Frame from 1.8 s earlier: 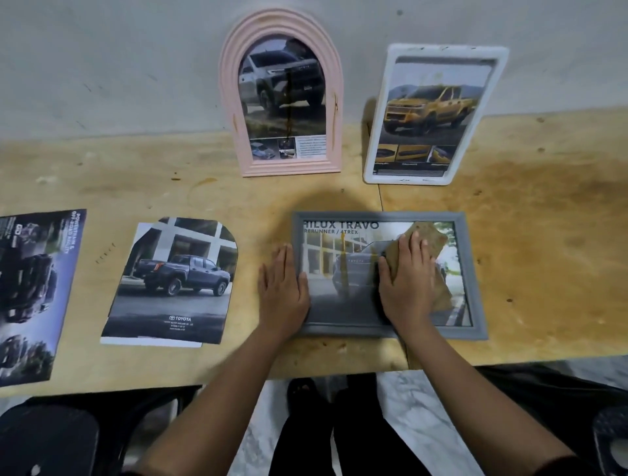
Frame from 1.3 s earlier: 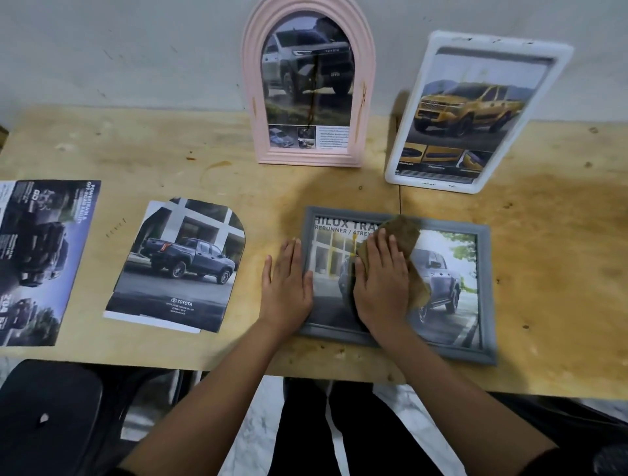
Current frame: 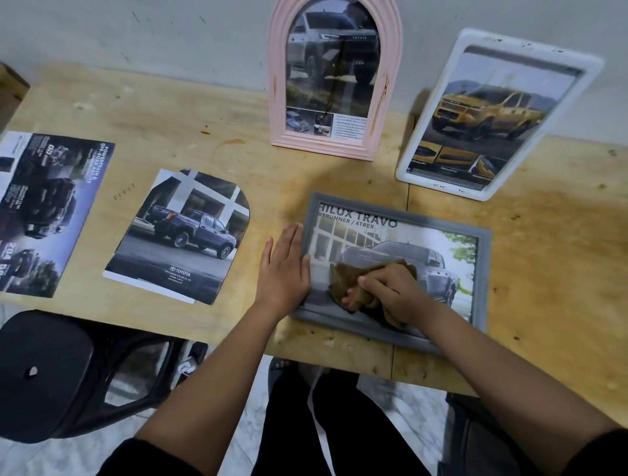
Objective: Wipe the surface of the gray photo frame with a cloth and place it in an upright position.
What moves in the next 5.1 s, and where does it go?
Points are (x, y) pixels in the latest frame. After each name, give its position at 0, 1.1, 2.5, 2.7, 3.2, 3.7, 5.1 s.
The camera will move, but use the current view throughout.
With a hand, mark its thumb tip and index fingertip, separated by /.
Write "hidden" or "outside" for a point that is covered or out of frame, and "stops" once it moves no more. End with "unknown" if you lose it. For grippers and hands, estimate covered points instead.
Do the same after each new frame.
brown cloth: (365, 289) (383, 295) (518, 303) (509, 320) (473, 370) (439, 363) (383, 337)
right hand: (358, 273)/(347, 299) (381, 285)/(378, 313) (481, 279)/(479, 285) (477, 291)/(474, 303) (496, 334)/(486, 366) (443, 327)/(438, 339) (437, 302)/(414, 334)

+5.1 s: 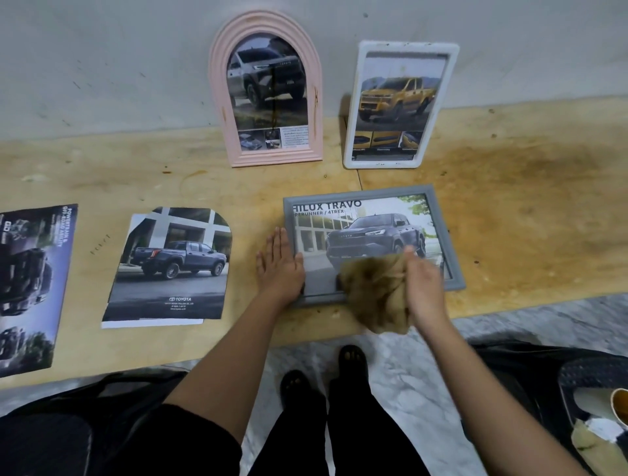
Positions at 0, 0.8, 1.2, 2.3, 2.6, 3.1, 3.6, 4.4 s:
gray rectangular photo frame: (371, 243) (371, 244) (381, 224) (388, 199) (385, 198) (388, 198) (374, 202) (390, 205)
brown cloth: (378, 292) (492, 235) (492, 235) (487, 231) (466, 237) (524, 152) (478, 142) (390, 246)
left hand: (297, 251)/(281, 227) (302, 262)/(286, 241) (303, 236)/(292, 221) (277, 187)/(290, 181) (279, 189)/(288, 183) (294, 179)/(296, 190) (287, 180)/(292, 192) (293, 180)/(298, 197)
right hand: (409, 244)/(400, 274) (438, 244)/(445, 232) (450, 232)/(456, 215) (463, 221)/(478, 206) (473, 209)/(482, 214) (515, 135)/(521, 124) (487, 146)/(478, 136) (415, 186)/(403, 182)

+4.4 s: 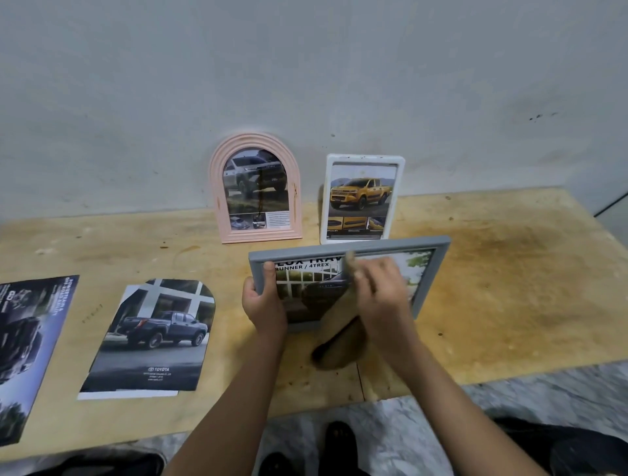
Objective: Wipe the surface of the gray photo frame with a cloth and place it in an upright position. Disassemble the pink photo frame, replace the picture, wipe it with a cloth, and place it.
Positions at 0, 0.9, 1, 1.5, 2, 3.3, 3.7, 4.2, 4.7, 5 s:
gray rectangular photo frame: (348, 285) (343, 281) (343, 280) (337, 277) (299, 278) (125, 199) stops
brown cloth: (341, 324) (340, 283) (329, 283) (462, 314) (436, 322) stops
pink arched photo frame: (255, 189) (255, 189) (255, 189) (255, 189) (255, 189) (255, 189) (255, 189) (257, 185) (247, 215) (282, 283)
left hand: (268, 263)/(272, 276) (268, 258)/(272, 268) (267, 259)/(271, 267) (262, 249)/(266, 263) (216, 239)/(222, 268) (28, 170)/(47, 188) (12, 171)/(12, 182) (209, 169)/(208, 160) (194, 173)/(210, 170) (233, 238)/(248, 236)
right hand: (364, 272)/(354, 268) (353, 257)/(347, 243) (334, 250)/(328, 243) (478, 273)/(477, 264) (386, 263)/(389, 249) (191, 184)/(194, 180) (185, 192)/(185, 176) (295, 217)/(307, 202) (294, 256)/(294, 252) (334, 320)/(334, 318)

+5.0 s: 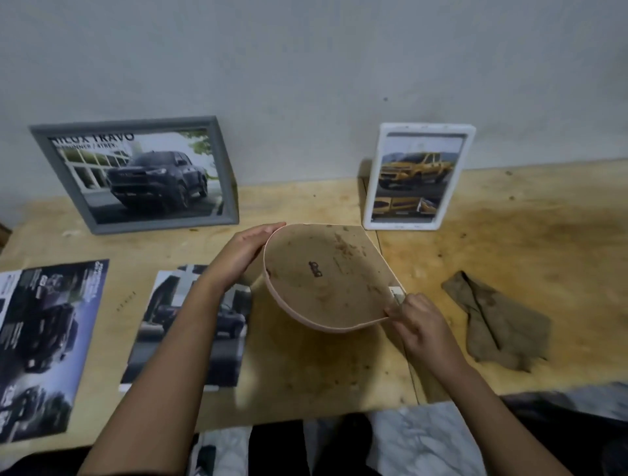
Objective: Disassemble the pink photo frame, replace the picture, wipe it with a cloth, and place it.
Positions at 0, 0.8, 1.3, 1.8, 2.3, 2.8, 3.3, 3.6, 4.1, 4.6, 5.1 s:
pink arched photo frame: (332, 278) (349, 314) stops
brown arched backing board: (332, 275) (347, 321) (347, 321) (347, 321) (347, 321) (347, 321) (347, 321) (347, 321) (347, 321) (352, 311) (398, 262)
left hand: (275, 226)/(290, 222) (305, 362)/(284, 338) (332, 378)/(275, 343) (333, 376)/(274, 341) (332, 369)/(280, 341) (333, 373)/(278, 340) (333, 373)/(277, 339) (333, 373)/(279, 340) (332, 370)/(279, 340) (333, 370)/(279, 338) (338, 376)/(279, 334)
right hand: (389, 319)/(388, 316) (296, 329)/(281, 309) (310, 346)/(271, 323) (314, 335)/(267, 329) (303, 325)/(267, 320) (340, 331)/(277, 322) (339, 331)/(273, 328) (329, 330)/(277, 324) (328, 328)/(276, 323) (332, 323)/(287, 315) (441, 206)/(443, 203)

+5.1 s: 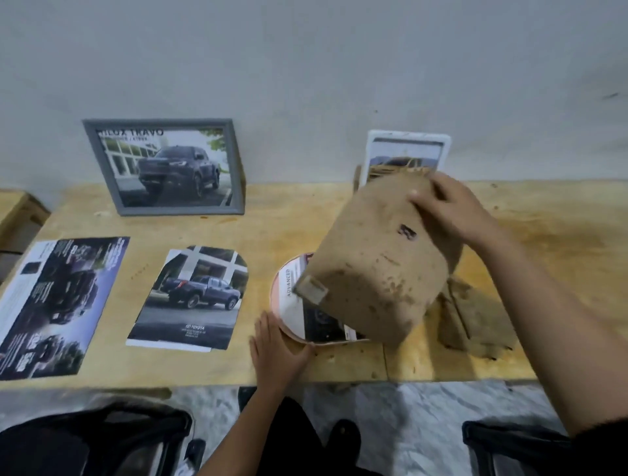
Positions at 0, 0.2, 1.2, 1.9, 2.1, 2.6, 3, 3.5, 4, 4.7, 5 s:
brown arched backing board: (383, 257) (439, 279) (471, 263) stops
arched silver truck picture with dashboard photos on reverse: (309, 303) (309, 303) (334, 292) (352, 285) (376, 265) (176, 269) (43, 296) (50, 299) stops
arched dark blue Toyota truck picture: (192, 296) (192, 296) (192, 296) (192, 296) (192, 296) (192, 296) (192, 296) (187, 297) (191, 294) (247, 240) (344, 293)
left hand: (313, 343)/(267, 308) (316, 342)/(266, 309) (315, 339)/(265, 308) (315, 336)/(269, 306) (298, 326)/(276, 312) (149, 307)/(148, 294) outside (114, 280)/(124, 265) (173, 316)/(177, 296) (189, 219)/(238, 222) (307, 303)/(292, 288)
right hand: (404, 193)/(409, 193) (510, 298)/(498, 295) (366, 306)/(390, 291) (386, 293)/(389, 282) (402, 288)/(400, 279) (204, 292)/(217, 275) (93, 314)/(98, 316) (213, 272)/(218, 267) (214, 283)/(215, 277) (263, 276)/(242, 254) (344, 339)/(327, 314)

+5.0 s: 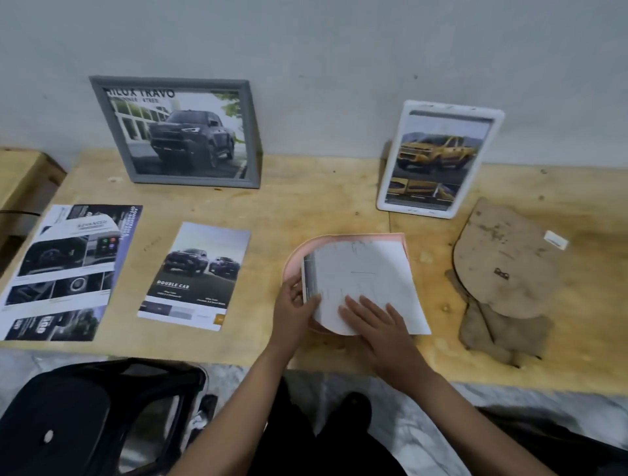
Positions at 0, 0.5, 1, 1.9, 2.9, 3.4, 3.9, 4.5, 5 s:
brown arched backing board: (509, 258) (509, 258) (509, 258) (513, 285) (350, 284) stops
arched dark blue Toyota truck picture: (360, 287) (354, 281) (369, 279) (387, 282) hidden hidden hidden hidden hidden
left hand: (320, 293)/(305, 275) (316, 289)/(305, 261) (435, 274)/(430, 259) (510, 308)/(479, 274) (300, 289)/(287, 269) (313, 302)/(288, 270) (318, 307)/(289, 270) (320, 305)/(287, 270) (321, 308)/(317, 246)
right hand: (356, 335)/(341, 306) (344, 328)/(331, 318) (553, 262)/(554, 268) (581, 321)/(553, 304) (409, 314)/(416, 295) (401, 317)/(412, 289) (390, 319)/(413, 289) (377, 325)/(410, 292) (389, 297)/(388, 254)

